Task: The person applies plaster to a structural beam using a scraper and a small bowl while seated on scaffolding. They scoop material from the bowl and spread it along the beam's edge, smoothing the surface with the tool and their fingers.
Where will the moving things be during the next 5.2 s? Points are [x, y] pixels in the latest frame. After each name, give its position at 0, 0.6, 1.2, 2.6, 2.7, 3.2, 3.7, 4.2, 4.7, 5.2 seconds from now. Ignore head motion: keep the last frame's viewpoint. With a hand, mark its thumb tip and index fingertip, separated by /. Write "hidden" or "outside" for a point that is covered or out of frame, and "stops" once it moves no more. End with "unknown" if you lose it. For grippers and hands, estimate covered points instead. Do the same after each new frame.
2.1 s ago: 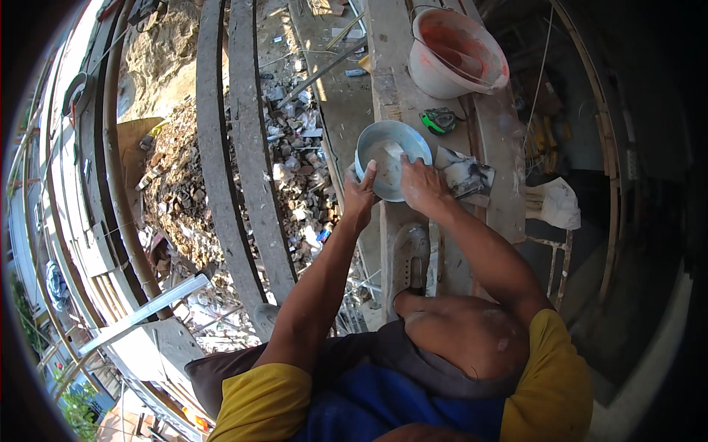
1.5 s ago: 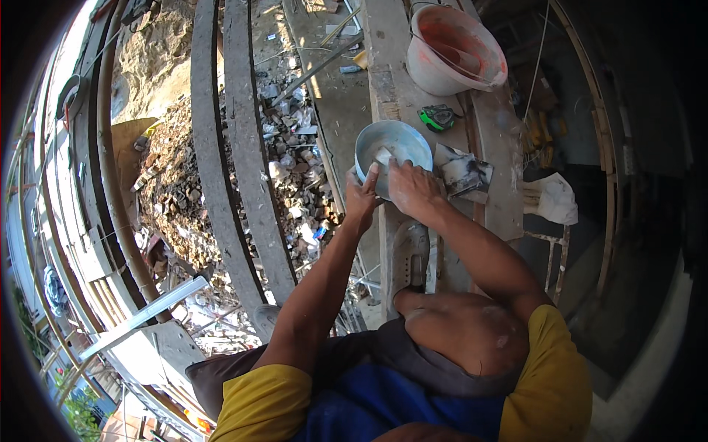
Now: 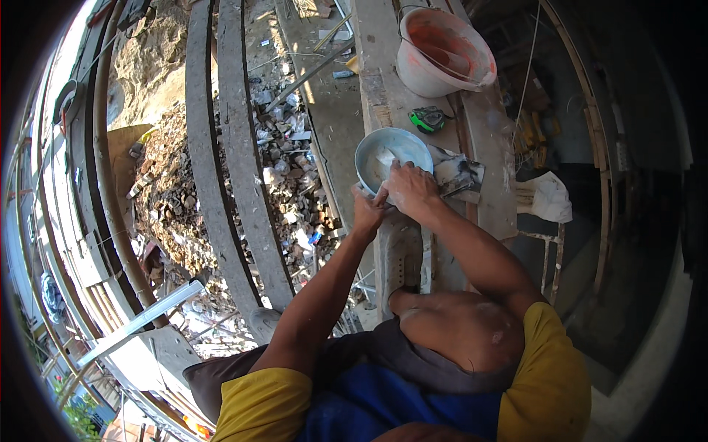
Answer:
light blue bowl: [394, 165] [396, 166] [410, 169] [413, 170] stops
narrow putty knife: [391, 162] [394, 162] [396, 167] [400, 170] [404, 165] [407, 169] [407, 168] [404, 173] [409, 159] [410, 162]
left hand: [390, 188]/[373, 184] [374, 164]/[356, 168] [381, 187]/[363, 159] [395, 193]/[365, 174] [396, 193]/[366, 176] [396, 194]/[375, 180] [393, 195]/[375, 179] [386, 185]/[369, 163] [395, 194]/[372, 167] [396, 193]/[375, 166]
right hand: [393, 182]/[402, 165] [403, 179]/[407, 165] [401, 181]/[405, 169] [409, 187]/[415, 171] [410, 183]/[416, 167] [412, 185]/[417, 168] [415, 181]/[418, 165] [409, 194]/[414, 177] [413, 178]/[419, 167] [414, 176]/[420, 163]

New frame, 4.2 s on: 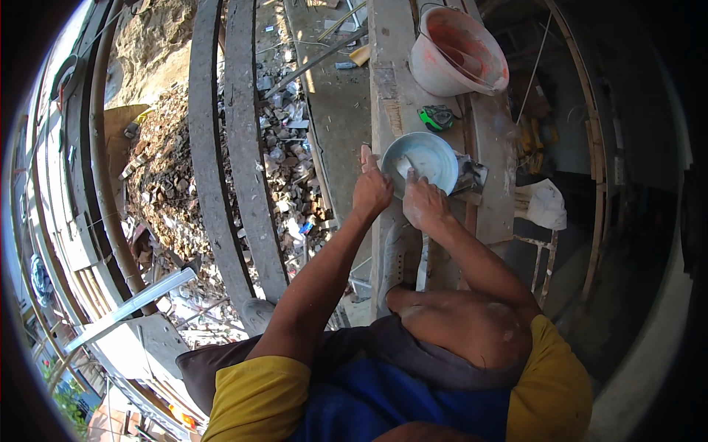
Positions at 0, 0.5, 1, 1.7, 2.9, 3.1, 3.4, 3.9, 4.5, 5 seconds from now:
light blue bowl: [419, 167] [419, 167] [421, 167] [421, 166] [420, 170] [422, 170] [423, 172] [391, 132] [334, 93] [355, 77]
narrow putty knife: [407, 169] [413, 156] [414, 158] [409, 161] [413, 159] [424, 155] [422, 158] [415, 135] [380, 153] [395, 102]
left hand: [387, 180]/[371, 157] [396, 189]/[374, 161] [396, 188]/[377, 160] [397, 189]/[377, 162] [395, 187]/[378, 184] [397, 187]/[379, 184] [399, 188]/[381, 186] [361, 143]/[350, 140] [314, 119]/[301, 112] [333, 102]/[312, 74]
right hand: [411, 190]/[417, 174] [416, 175]/[422, 164] [417, 173]/[423, 160] [417, 178]/[423, 166] [419, 176]/[425, 164] [421, 174]/[427, 165] [422, 178]/[426, 162] [427, 161]/[429, 142] [405, 173]/[393, 160] [410, 131]/[411, 110]

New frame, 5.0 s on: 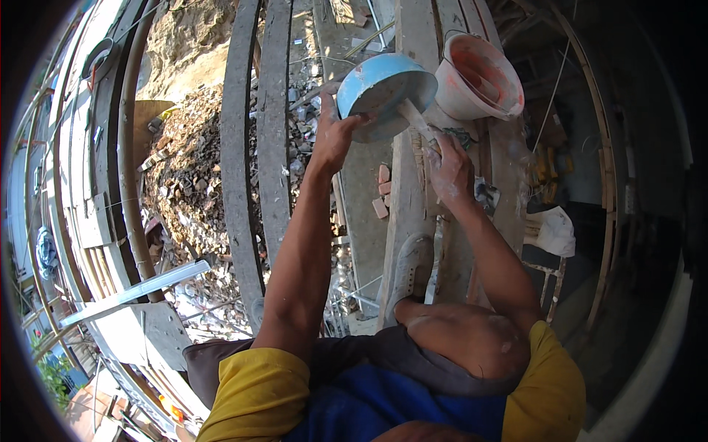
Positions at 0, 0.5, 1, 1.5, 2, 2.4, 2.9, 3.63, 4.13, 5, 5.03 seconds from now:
light blue bowl: [385, 96] [366, 83] [362, 83] [391, 98] [398, 96] [392, 109] [380, 131] [377, 122] [382, 98] [388, 101] [388, 99]
narrow putty knife: [419, 123] [383, 155] [381, 152] [456, 100] [453, 110] [392, 120] [405, 112] [417, 130] [403, 131] [397, 135] [397, 135]
left hand: [364, 117]/[346, 89] [351, 93]/[326, 82] [344, 84]/[321, 82] [341, 77]/[353, 84] [368, 92]/[363, 89] [357, 93]/[366, 95] [372, 103]/[360, 104] [381, 105]/[351, 96] [384, 90]/[354, 71] [399, 101]/[367, 72] [397, 100]/[365, 72]
right hand: [431, 150]/[433, 131] [392, 179]/[393, 165] [395, 168]/[394, 148] [438, 117]/[446, 114] [433, 129]/[443, 124] [407, 141]/[407, 115] [425, 127]/[416, 116] [425, 141]/[418, 127] [415, 145]/[410, 134] [412, 148]/[408, 150] [408, 151]/[403, 156]

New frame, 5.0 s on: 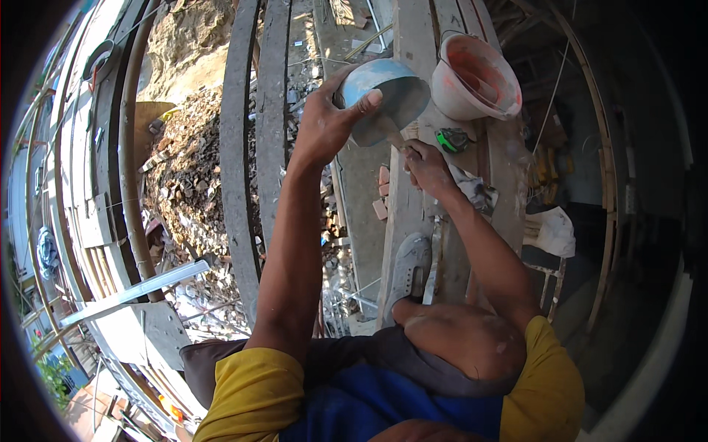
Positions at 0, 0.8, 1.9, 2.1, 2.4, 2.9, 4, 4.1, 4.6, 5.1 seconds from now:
light blue bowl: [384, 99] [369, 77] [346, 105] [398, 133] [404, 148] [405, 163] [407, 159] [407, 159] [411, 159] [413, 159]
narrow putty knife: [395, 135] [389, 118] [449, 158] [455, 157] [450, 157] [415, 160] [423, 169] [427, 168] [423, 188] [429, 180]
left hand: [391, 99]/[361, 72] [338, 71]/[329, 59] [322, 90]/[316, 102] [364, 116]/[365, 124] [372, 128]/[377, 138] [402, 131]/[391, 139] [424, 140]/[391, 132] [423, 142]/[391, 132] [432, 147]/[397, 132] [434, 149]/[398, 130]
right hand: [406, 152]/[401, 156] [400, 139]/[393, 141] [454, 183]/[455, 165] [454, 176]/[462, 166] [449, 172]/[457, 164] [435, 180]/[434, 160] [441, 178]/[437, 169] [439, 179]/[434, 171] [429, 189]/[426, 179] [431, 185]/[427, 183]

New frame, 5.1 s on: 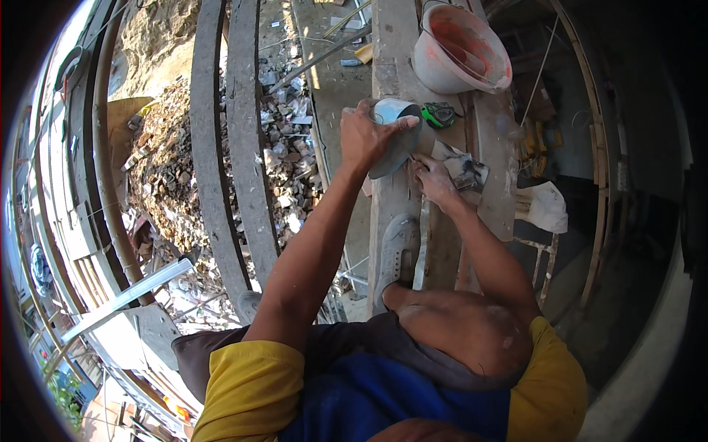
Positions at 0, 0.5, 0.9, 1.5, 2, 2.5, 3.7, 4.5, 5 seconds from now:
light blue bowl: [394, 136] [392, 135] [393, 136] [398, 132] [400, 132] [380, 137] [498, 153] stops
narrow putty knife: [412, 158] [417, 155] [425, 146] [420, 159] [443, 136] [407, 170] [471, 175] [481, 182] [445, 184]
left hand: [416, 126]/[376, 107] [409, 122]/[368, 106] [415, 126]/[373, 107] [421, 133]/[379, 107] [423, 134]/[383, 105] [391, 114]/[361, 110] [428, 169]/[411, 150] [429, 203]/[416, 175] [427, 194]/[412, 170]
right hand: [415, 163]/[410, 161] [416, 165]/[408, 169] [431, 147]/[429, 138] [426, 161]/[428, 153] [445, 146]/[444, 142] [423, 177]/[429, 188] [458, 186]/[472, 188] [446, 188]/[458, 195] [414, 194]/[423, 195]

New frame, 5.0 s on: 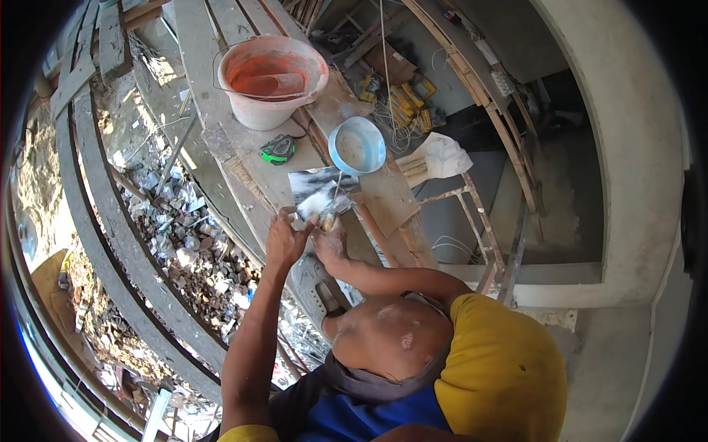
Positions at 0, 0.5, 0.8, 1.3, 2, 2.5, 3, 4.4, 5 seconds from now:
narrow putty knife: [334, 199] [325, 192] [318, 186] [282, 225] [258, 238] [272, 221] [268, 220] [286, 212] [278, 233]
wooden-handled putty knife: [311, 209] [304, 187] [266, 214] [270, 220] [251, 229] [267, 213] [262, 212] [275, 218] [277, 220]
left hand: [315, 222]/[293, 206] [299, 198]/[296, 202] [259, 204]/[274, 210] [277, 231]/[285, 240] [268, 249]/[268, 257] [279, 232]/[283, 242] [278, 232]/[283, 244] [274, 232]/[274, 233] [274, 239]/[267, 239]
right hand: [310, 224]/[319, 220] [296, 217]/[302, 212] [318, 196]/[315, 176] [301, 232]/[289, 221] [276, 248]/[272, 238] [289, 226]/[284, 219] [282, 226]/[282, 221] [299, 223]/[302, 222] [293, 243]/[290, 233]

